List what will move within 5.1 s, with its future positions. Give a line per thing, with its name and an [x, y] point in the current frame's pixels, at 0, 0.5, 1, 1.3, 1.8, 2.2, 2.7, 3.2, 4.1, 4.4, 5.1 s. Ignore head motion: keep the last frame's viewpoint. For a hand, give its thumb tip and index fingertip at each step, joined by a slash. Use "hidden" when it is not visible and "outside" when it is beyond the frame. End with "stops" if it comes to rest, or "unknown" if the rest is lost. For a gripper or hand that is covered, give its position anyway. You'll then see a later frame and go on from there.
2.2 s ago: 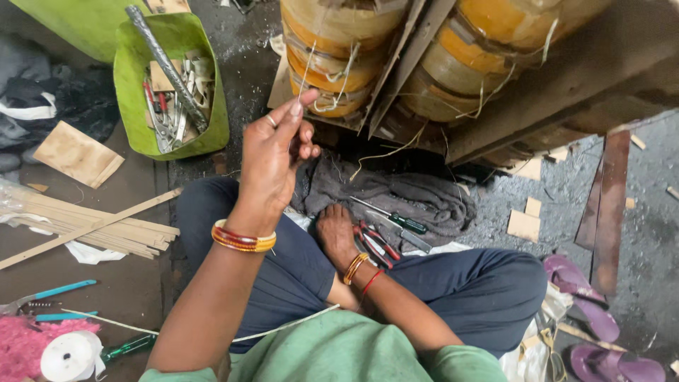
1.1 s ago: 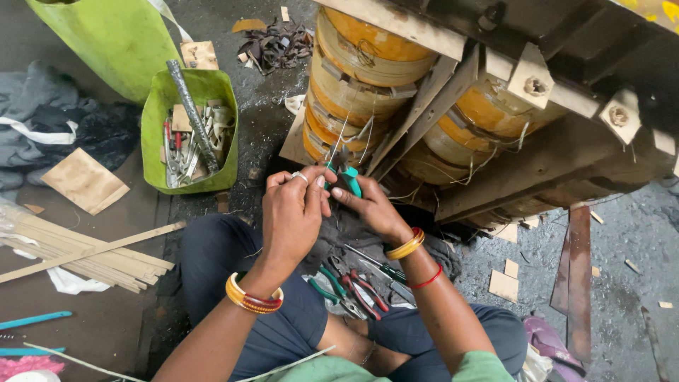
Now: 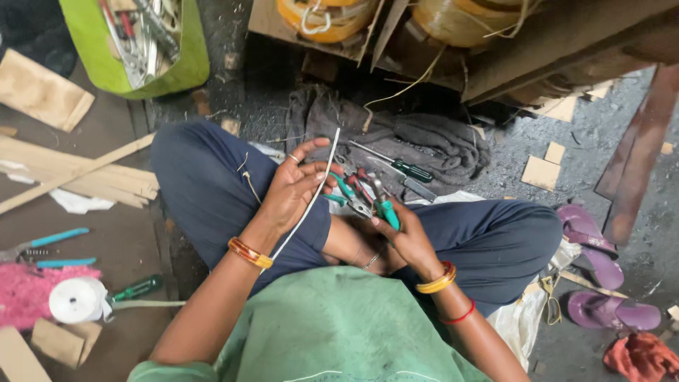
green-handled cutting pliers: [385, 206] [376, 204] [378, 204] [381, 210] [354, 227] [365, 225] [356, 221] [360, 208] [351, 222] stops
long white insulating sleeve: [297, 225] [325, 226] [321, 225] [318, 222] [316, 225] [320, 230] [316, 230] [299, 252] stops
short white sleeve piece: hidden hidden hidden hidden hidden hidden hidden [324, 173] [330, 94] [299, 84] [296, 81]
short white sleeve piece: hidden hidden hidden hidden [334, 191] hidden hidden hidden outside [246, 53] [255, 49]
left hand: [321, 179]/[325, 151] [353, 187]/[373, 164] [347, 191]/[370, 167] [340, 179]/[361, 148] [339, 167]/[357, 135] [331, 159]/[339, 125] [331, 157]/[337, 124] [321, 145]/[325, 116] outside outside outside
right hand: [373, 222]/[375, 211] [368, 217]/[366, 195] [365, 211]/[370, 203] [367, 219]/[371, 210] [346, 237]/[341, 216] [347, 236]/[358, 224] [339, 229]/[341, 216] [349, 220]/[360, 205] [328, 95]/[331, 53] [305, 78]/[307, 28] [301, 78]/[299, 32]

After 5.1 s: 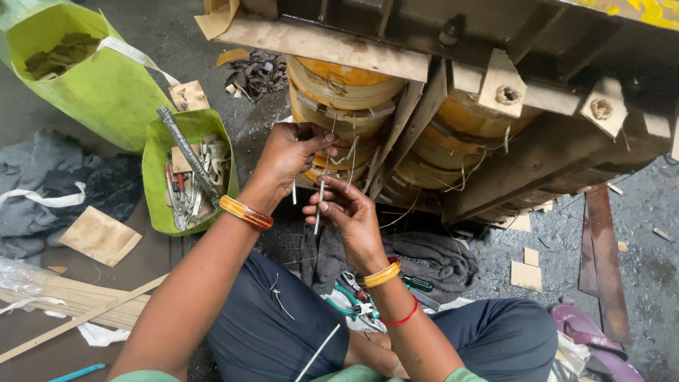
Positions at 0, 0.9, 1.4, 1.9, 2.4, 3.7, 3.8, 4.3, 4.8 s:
short white sleeve piece: [319, 207] [328, 187] [324, 160] [328, 140] [340, 137] [334, 128] [330, 125] stops
short white sleeve piece: [294, 191] [292, 196] [291, 186] [283, 205] [301, 189] [347, 222] [357, 224] [347, 217] [333, 226]
left hand: [332, 139]/[331, 138] [330, 131]/[334, 135] [334, 130]/[330, 125] [326, 143]/[333, 147] [335, 120]/[335, 137] [329, 132]/[341, 130] [342, 123]/[352, 122] [348, 131]/[352, 133] [346, 130]/[350, 133]
right hand: [322, 205]/[320, 179] [333, 183]/[334, 165] [328, 171]/[320, 169] [329, 175]/[318, 169] [334, 171]/[321, 176] [357, 198]/[354, 192] [357, 205]/[355, 198] [351, 199]/[350, 189] [338, 206]/[336, 197]

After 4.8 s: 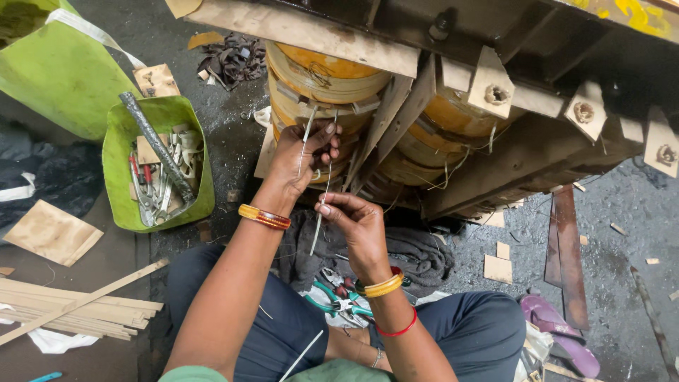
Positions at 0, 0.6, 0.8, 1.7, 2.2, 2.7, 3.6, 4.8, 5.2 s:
short white sleeve piece: [317, 228] [318, 233] [318, 234] [326, 174] [338, 168] [337, 156] [346, 141] [357, 155] [352, 142]
left hand: [331, 127]/[335, 131] [332, 127]/[336, 131] [333, 128]/[336, 131] [332, 132]/[334, 127] [334, 130]/[341, 128] [341, 122]/[330, 121] [340, 134]/[348, 146] [336, 135]/[318, 137] [339, 141]/[319, 139]
right hand: [323, 208]/[321, 198] [327, 210]/[325, 198] [328, 207]/[326, 197] [338, 149]/[337, 144] [339, 160]/[333, 160] [337, 169]/[329, 171] [349, 175]/[340, 184] [337, 174]/[333, 172] [346, 155]/[336, 153]

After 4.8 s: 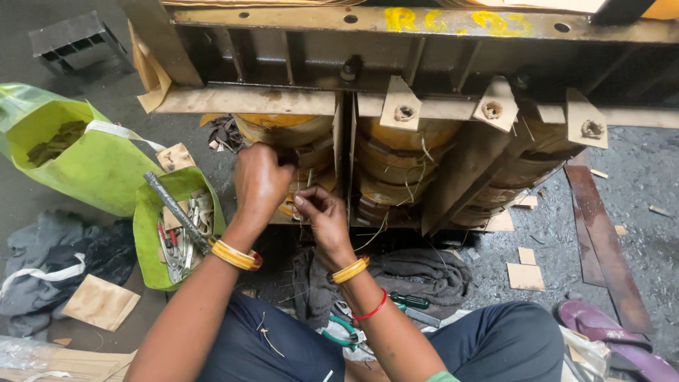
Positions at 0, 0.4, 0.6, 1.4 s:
short white sleeve piece: [310, 177] [302, 167] [299, 162] [304, 158]
left hand: [288, 165]/[273, 168] [289, 168]/[272, 170] [264, 179]/[280, 167] [276, 168]/[285, 166]
right hand: [294, 196]/[292, 196] [298, 179]/[292, 179] [298, 180]/[292, 177] [307, 174]/[299, 177]

